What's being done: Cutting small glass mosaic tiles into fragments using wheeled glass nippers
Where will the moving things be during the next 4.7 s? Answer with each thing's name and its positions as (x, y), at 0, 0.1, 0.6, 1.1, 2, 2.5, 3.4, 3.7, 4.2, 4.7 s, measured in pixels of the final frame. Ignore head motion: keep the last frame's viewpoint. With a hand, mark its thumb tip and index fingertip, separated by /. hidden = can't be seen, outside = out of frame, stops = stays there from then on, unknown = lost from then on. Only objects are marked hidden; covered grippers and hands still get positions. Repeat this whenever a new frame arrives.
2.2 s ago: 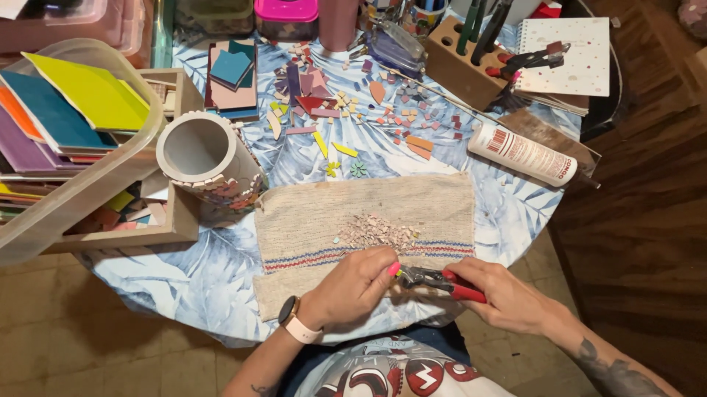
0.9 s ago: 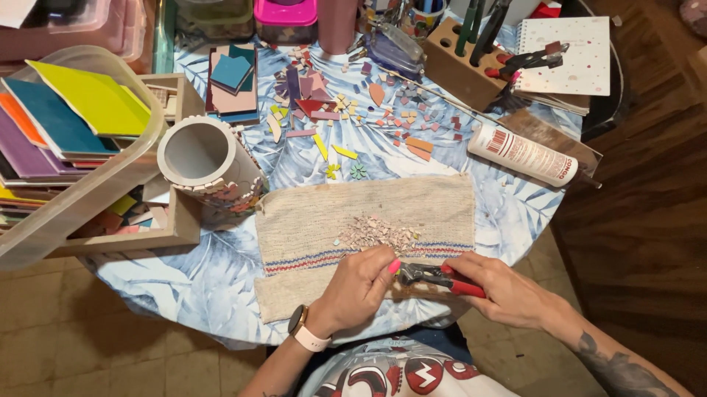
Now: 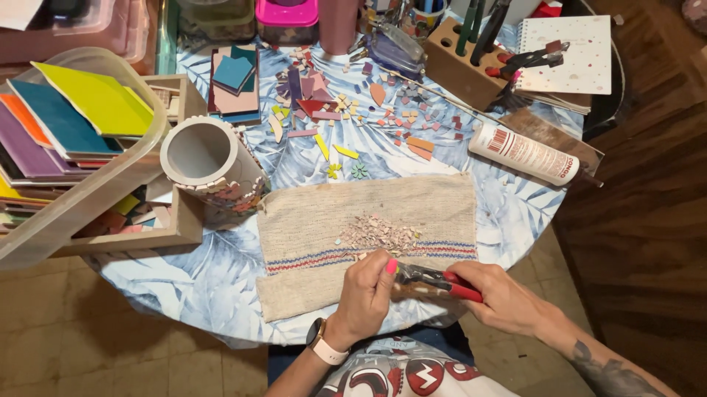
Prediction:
right hand: (460, 292)/(451, 287) (457, 290)/(454, 289) (465, 295)/(446, 273) (471, 297)/(445, 274) (471, 293)/(446, 268) (476, 293)/(450, 276) (463, 289)/(452, 275) (468, 289)/(456, 279) (472, 289)/(452, 269) (475, 288)/(457, 278)

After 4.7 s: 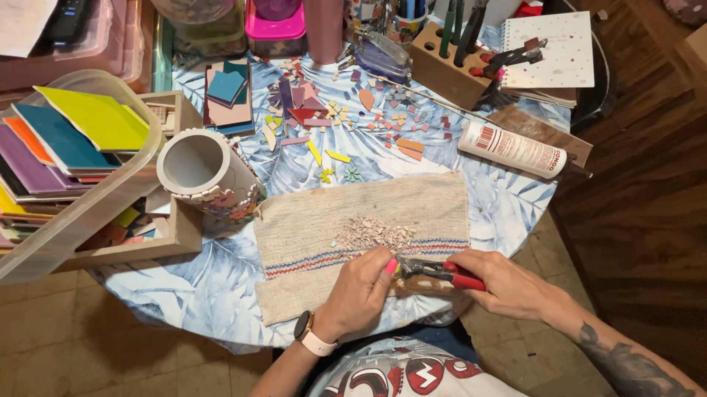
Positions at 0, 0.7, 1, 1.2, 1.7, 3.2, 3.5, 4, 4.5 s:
right hand: (467, 283)/(450, 274) (463, 281)/(444, 266) (464, 282)/(451, 274) (462, 284)/(445, 269) (464, 285)/(444, 267) (462, 286)/(446, 271) (457, 295)/(443, 272) (455, 298)/(441, 273) (465, 292)/(450, 281)

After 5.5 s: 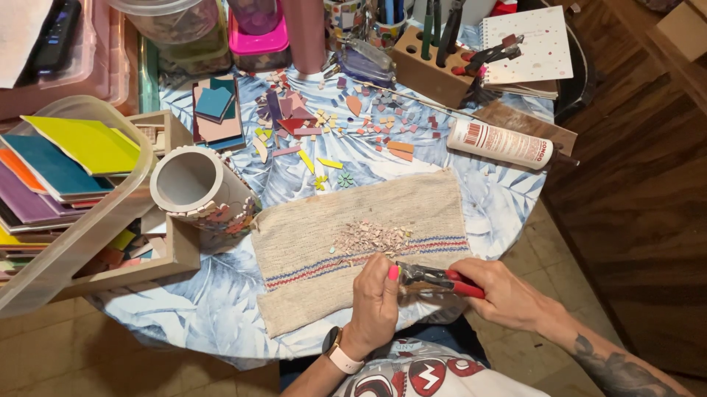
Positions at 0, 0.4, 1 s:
right hand: (467, 288)/(454, 284) (471, 289)/(443, 274) (465, 287)/(445, 270)

